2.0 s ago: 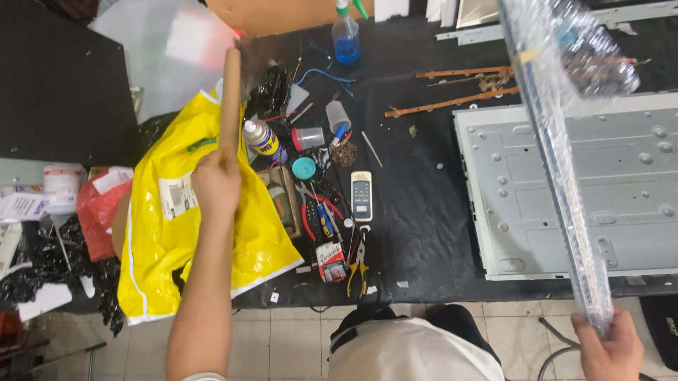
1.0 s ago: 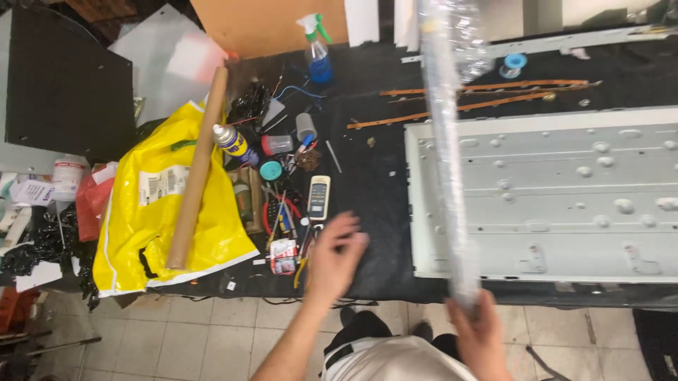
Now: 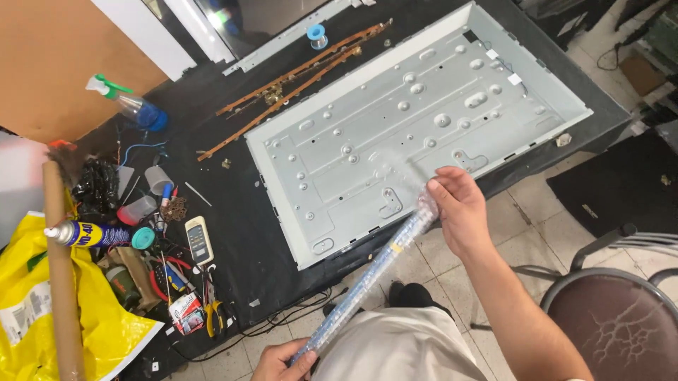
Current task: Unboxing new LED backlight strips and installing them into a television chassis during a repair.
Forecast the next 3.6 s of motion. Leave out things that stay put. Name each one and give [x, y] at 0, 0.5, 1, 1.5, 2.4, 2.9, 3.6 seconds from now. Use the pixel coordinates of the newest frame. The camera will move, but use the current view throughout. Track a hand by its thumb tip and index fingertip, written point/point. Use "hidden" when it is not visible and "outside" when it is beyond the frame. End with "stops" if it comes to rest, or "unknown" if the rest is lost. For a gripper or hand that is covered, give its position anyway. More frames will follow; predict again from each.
clear bubble wrap sleeve: [381, 262] [393, 256] [379, 281] [379, 287] [343, 319] [406, 211] [389, 213]
bundle of blue-backed white LED strips: [344, 312] [326, 317] [305, 335] [309, 331] [316, 338] [356, 269] [348, 289]
small piece of yellow tape: [396, 248] [384, 260] [369, 282] [378, 288] [386, 252] [393, 221] [388, 241]
left hand: [315, 351]/[322, 342] [295, 354]/[303, 347] [263, 373]/[266, 363] [265, 366]/[261, 349] [305, 375]/[296, 353] [338, 312]/[338, 313] [329, 323]/[335, 309]
right hand: [432, 185]/[437, 176] [457, 203]/[475, 170] [466, 212]/[472, 212] [487, 215]/[482, 207] [383, 284]/[378, 285] [406, 253]/[400, 242] [394, 200]/[406, 155]

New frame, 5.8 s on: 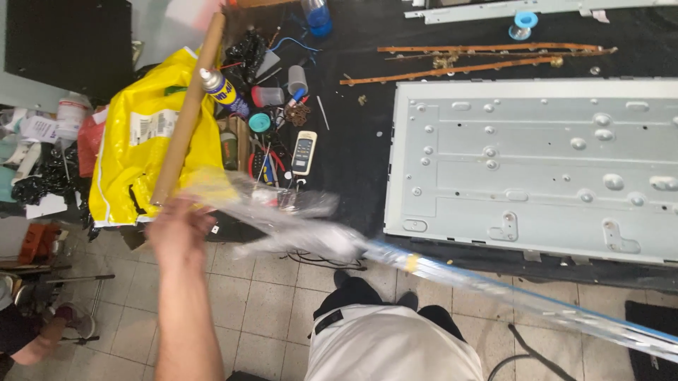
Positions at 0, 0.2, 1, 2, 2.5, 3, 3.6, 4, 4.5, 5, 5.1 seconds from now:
clear bubble wrap sleeve: [281, 220] [205, 194] [184, 100] stops
bundle of blue-backed white LED strips: hidden hidden [429, 237] [319, 203] [353, 191] [353, 201] [348, 195] [349, 202] [348, 209] [349, 220] [352, 219]
small piece of yellow tape: hidden hidden hidden [334, 101] [414, 94] [416, 103] [407, 93] [405, 112] [413, 115] [404, 111] [404, 98]
left hand: [184, 195]/[180, 199] [113, 174]/[115, 176] [237, 108]/[246, 91] [321, 216]/[318, 198] [353, 205]/[351, 184] [351, 217]/[353, 200] [349, 211]/[350, 190] [347, 217]/[349, 199] [338, 208]/[357, 221] [337, 218]/[350, 239] [336, 219]/[351, 238]

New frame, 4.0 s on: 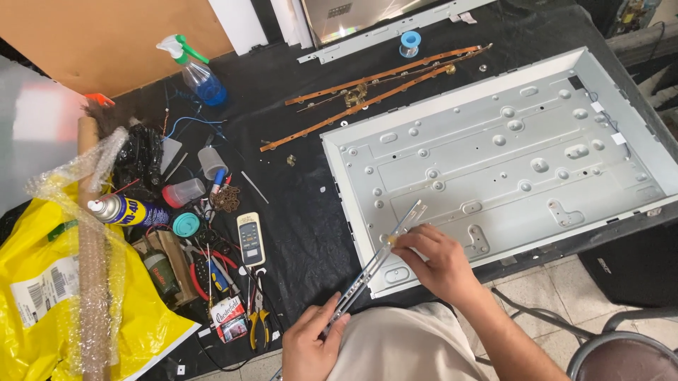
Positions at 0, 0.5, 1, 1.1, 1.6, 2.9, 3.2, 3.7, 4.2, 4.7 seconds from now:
bundle of blue-backed white LED strips: [343, 305] [342, 306] [350, 321] [353, 320] [293, 311] [130, 269] [141, 274] [184, 262] [186, 270] [176, 285]
small piece of yellow tape: [392, 240] [402, 240] [383, 223] [377, 206] [270, 189] stops
small piece of yellow tape: hidden hidden hidden hidden hidden [293, 326] [298, 330] [307, 345] [305, 361] [289, 377]
left hand: [346, 317]/[339, 294] [333, 312]/[355, 313] [337, 326]/[359, 342] [338, 329]/[360, 340] [286, 318]/[308, 315] [159, 280]/[174, 257] [165, 277]/[175, 259] [200, 268]/[210, 253] [199, 279]/[210, 259] [179, 294]/[190, 271]
right hand: [397, 248]/[398, 246] [415, 245]/[413, 243] [393, 222]/[396, 221] [380, 211]/[382, 209] [298, 209]/[293, 194] [302, 337]/[286, 319] [303, 341]/[293, 322] [309, 359]/[310, 344] [310, 376]/[312, 361] [312, 353]/[315, 349]

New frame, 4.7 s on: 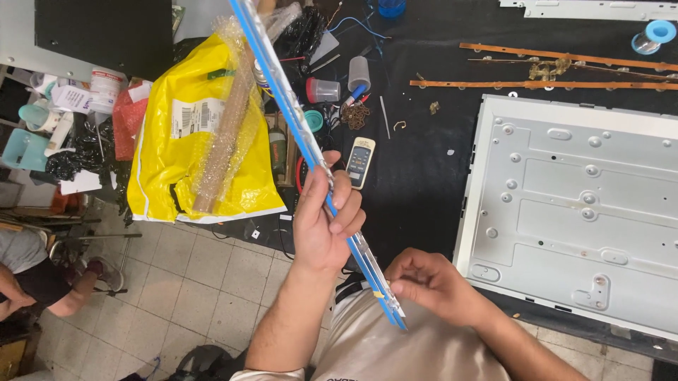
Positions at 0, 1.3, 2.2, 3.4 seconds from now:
bundle of blue-backed white LED strips: [316, 164] [275, 141] [328, 167] [391, 135]
small piece of yellow tape: [378, 294] [428, 159] [385, 140] hidden
left hand: [320, 173]/[338, 158] [301, 201]/[300, 193] [304, 239]/[309, 238] [383, 183]/[370, 179]
right hand: [392, 288]/[393, 286] [433, 160]/[421, 150] [383, 142]/[395, 147] outside

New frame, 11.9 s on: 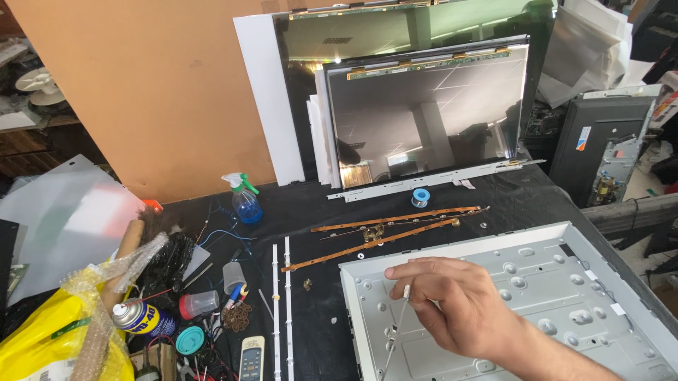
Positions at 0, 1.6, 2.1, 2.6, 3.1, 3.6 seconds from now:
single white LED strip: [394, 337] [100, 337] [204, 342] [283, 346] [344, 349] outside
blue adhesive backing film: hidden [277, 348] [336, 259] [385, 185] [388, 231] [388, 231]
right hand: [417, 292]/[421, 301] [442, 318]/[426, 316] [525, 123]/[544, 132] [398, 154]/[400, 162] [458, 206]/[462, 212] [561, 362]/[555, 347]

